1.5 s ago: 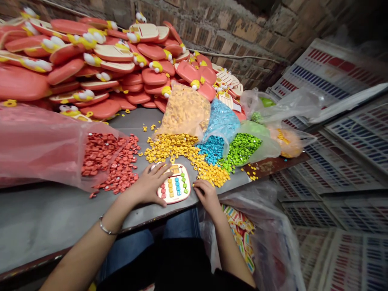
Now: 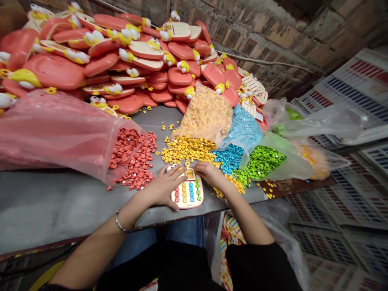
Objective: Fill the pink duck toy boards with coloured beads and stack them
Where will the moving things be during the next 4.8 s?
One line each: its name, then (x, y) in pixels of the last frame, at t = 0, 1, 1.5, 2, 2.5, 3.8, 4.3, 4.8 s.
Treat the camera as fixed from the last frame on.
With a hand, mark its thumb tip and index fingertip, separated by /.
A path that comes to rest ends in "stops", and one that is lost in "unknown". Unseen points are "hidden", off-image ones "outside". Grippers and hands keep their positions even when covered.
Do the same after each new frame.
pink duck toy board: (187, 189) (192, 196) hidden hidden hidden hidden hidden hidden
pink duck toy board: (214, 76) (214, 76) (214, 76) (214, 76) (214, 75) (176, 189) stops
left hand: (180, 208)/(188, 178) (180, 214)/(193, 179) (185, 196)/(192, 179) (182, 191)/(185, 178) (182, 189)/(185, 176) (178, 172)/(179, 165) (176, 173)/(175, 168) (176, 174)/(175, 169)

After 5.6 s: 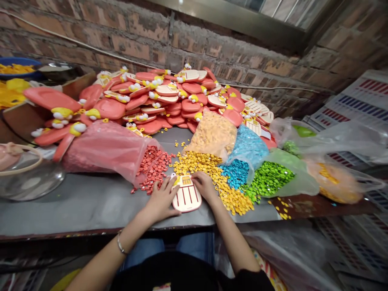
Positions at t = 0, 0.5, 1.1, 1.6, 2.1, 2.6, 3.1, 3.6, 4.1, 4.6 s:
red bead: hidden hidden (176, 189) (179, 208) stops
left hand: (180, 210)/(181, 186) (181, 214)/(178, 182) (181, 217)/(179, 182) (183, 217)/(179, 183) (183, 216)/(179, 185) (183, 215)/(179, 182) (184, 219)/(180, 183) (185, 221)/(182, 191) (184, 221)/(183, 196) (184, 220)/(182, 199)
right hand: (193, 179)/(191, 180) (193, 186)/(193, 186) (177, 189)/(176, 187) (176, 161)/(174, 161) (181, 161)/(180, 161) (195, 184)/(195, 189) (178, 191)/(176, 195) (176, 156)/(173, 156) (197, 174)/(194, 172) (199, 184)/(197, 188)

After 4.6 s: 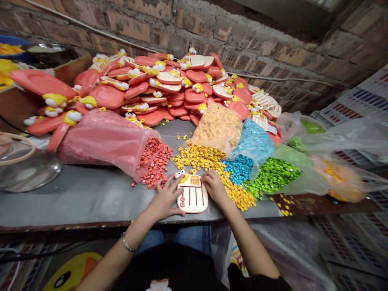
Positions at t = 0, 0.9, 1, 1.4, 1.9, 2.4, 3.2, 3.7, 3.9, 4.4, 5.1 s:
yellow bead: hidden hidden hidden hidden hidden hidden hidden hidden (199, 187) (189, 203) (189, 203)
left hand: (186, 215)/(183, 193) (188, 216)/(184, 190) (187, 216)/(183, 192) (187, 215)/(183, 192) (186, 214)/(185, 188) (187, 215)/(186, 179) (187, 218)/(185, 188) (187, 218)/(186, 187) (187, 218)/(186, 185) (186, 218)/(185, 186) (185, 212)/(181, 186)
right hand: (201, 179)/(200, 183) (180, 166)/(179, 166) (174, 156)/(174, 155) (180, 154)/(179, 155) (200, 177)/(199, 182) (186, 188)/(186, 186) (194, 166)/(192, 166) (203, 183)/(200, 187) (199, 188)/(196, 191) (197, 181)/(195, 181) (202, 175)/(200, 174)

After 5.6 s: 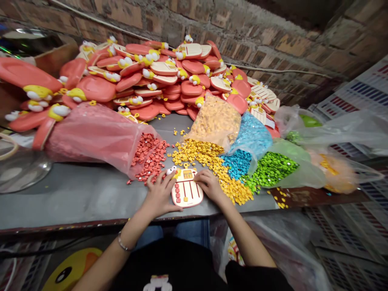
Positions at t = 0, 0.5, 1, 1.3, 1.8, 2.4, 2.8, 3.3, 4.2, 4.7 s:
left hand: (183, 208)/(179, 181) (182, 208)/(179, 181) (182, 208)/(179, 182) (182, 207)/(180, 181) (183, 207)/(179, 182) (183, 208)/(183, 180) (183, 208)/(181, 182) (182, 208)/(182, 182) (183, 207)/(186, 182) (191, 205)/(191, 188)
right hand: (196, 179)/(193, 181) (186, 192)/(185, 191) (195, 165)/(193, 166) (195, 173)/(192, 176) (196, 179)/(195, 184) (195, 171)/(192, 171) (199, 170)/(196, 171) (194, 183)/(191, 187) (225, 168)/(222, 168) (199, 175)/(197, 178)

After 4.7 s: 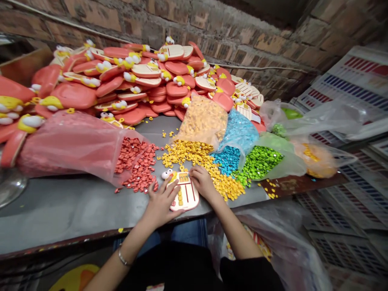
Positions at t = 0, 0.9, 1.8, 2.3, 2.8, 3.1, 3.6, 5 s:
blue bead: (190, 175) (186, 200) stops
right hand: (190, 176)/(188, 179) (218, 168)/(216, 169) (188, 181)/(187, 185) (211, 171)/(209, 173) (208, 171)/(207, 170) (187, 175)/(185, 175) (188, 182)/(186, 184) (190, 174)/(188, 177)

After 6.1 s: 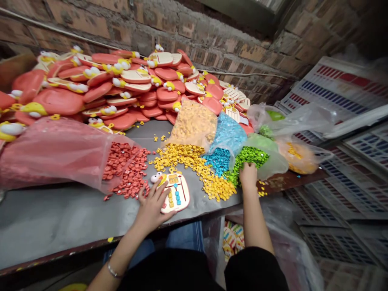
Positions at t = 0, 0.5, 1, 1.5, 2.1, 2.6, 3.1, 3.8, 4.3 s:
green bead: hidden hidden (183, 173) (181, 178) (186, 200) stops
right hand: (243, 169)/(243, 164) (240, 166)/(238, 164) (185, 175)/(182, 173) (180, 177)/(178, 180) (177, 169)/(176, 172) (193, 180)/(192, 182) (237, 172)/(236, 170) (184, 175)/(178, 176) (200, 180)/(194, 180)

